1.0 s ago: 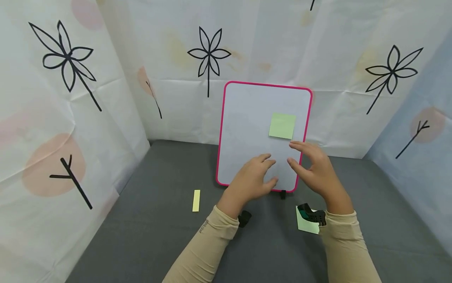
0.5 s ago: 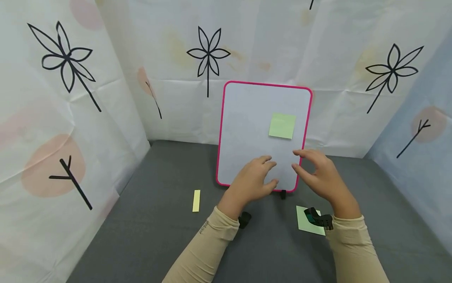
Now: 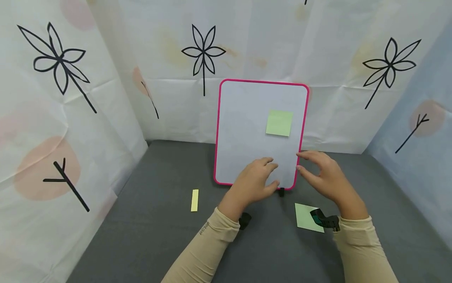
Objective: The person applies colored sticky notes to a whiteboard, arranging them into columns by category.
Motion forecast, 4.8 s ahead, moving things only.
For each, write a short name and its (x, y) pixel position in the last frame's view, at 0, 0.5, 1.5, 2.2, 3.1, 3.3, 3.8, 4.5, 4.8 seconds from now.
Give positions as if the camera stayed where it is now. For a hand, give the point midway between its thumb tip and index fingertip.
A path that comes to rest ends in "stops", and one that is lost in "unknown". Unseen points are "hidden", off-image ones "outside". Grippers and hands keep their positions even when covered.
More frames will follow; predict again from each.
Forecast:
left hand: (278, 175) (285, 182) (291, 192) (293, 203) (297, 219) (296, 222) (294, 224) stops
right hand: (297, 165) (299, 168) (304, 188) (308, 207) (307, 220) (308, 220) (304, 220) (298, 220) (298, 219)

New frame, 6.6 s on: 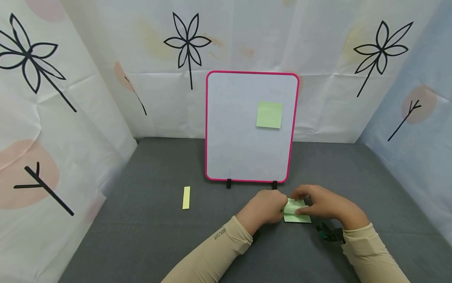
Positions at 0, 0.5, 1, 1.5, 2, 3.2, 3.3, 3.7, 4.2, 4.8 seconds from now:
left hand: (278, 212) (281, 212) (281, 213) (281, 213) (279, 208) (288, 225) (288, 226) (284, 218) stops
right hand: (293, 209) (294, 213) (295, 210) (294, 210) (295, 208) (297, 204) (296, 203) (296, 202) (297, 201) (301, 198)

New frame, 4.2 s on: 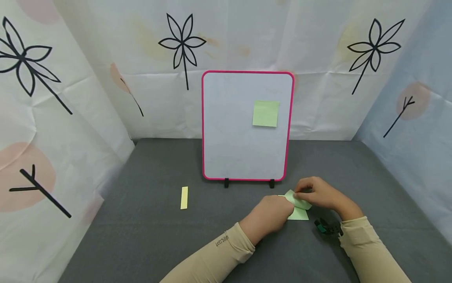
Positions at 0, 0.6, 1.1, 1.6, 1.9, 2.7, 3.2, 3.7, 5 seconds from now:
light green sticky note: (298, 200) (298, 198) (298, 195) (302, 192) (303, 191) (301, 193) (297, 197) (300, 193) (311, 179)
right hand: (294, 199) (298, 196) (302, 193) (308, 189) (311, 188) (306, 191) (297, 194) (305, 190) (318, 179)

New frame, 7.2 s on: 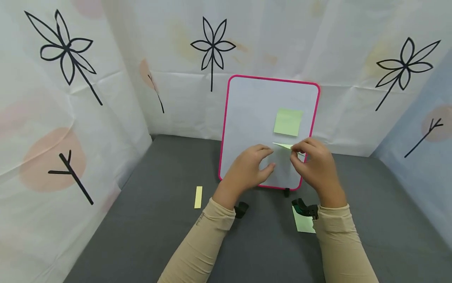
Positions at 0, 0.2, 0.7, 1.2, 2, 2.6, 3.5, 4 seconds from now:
right hand: (295, 152) (292, 144) (296, 145) (291, 151) (284, 156) (277, 169) (279, 170) (280, 158)

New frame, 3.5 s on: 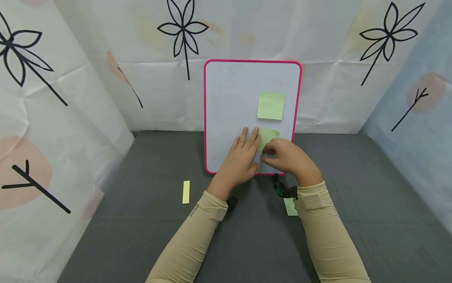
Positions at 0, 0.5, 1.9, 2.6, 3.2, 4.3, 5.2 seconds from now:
right hand: (263, 158) (263, 146) (258, 141) (267, 140) (276, 139) (263, 139) (276, 138)

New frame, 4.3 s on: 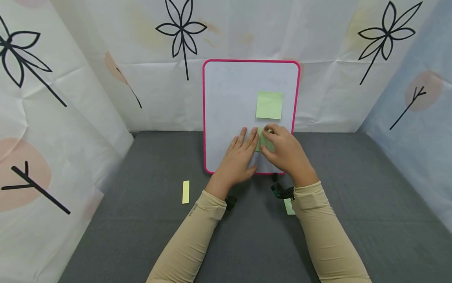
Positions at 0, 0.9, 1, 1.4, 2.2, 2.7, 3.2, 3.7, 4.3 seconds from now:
right hand: (262, 139) (275, 137) (275, 137) (264, 139) (272, 138) stops

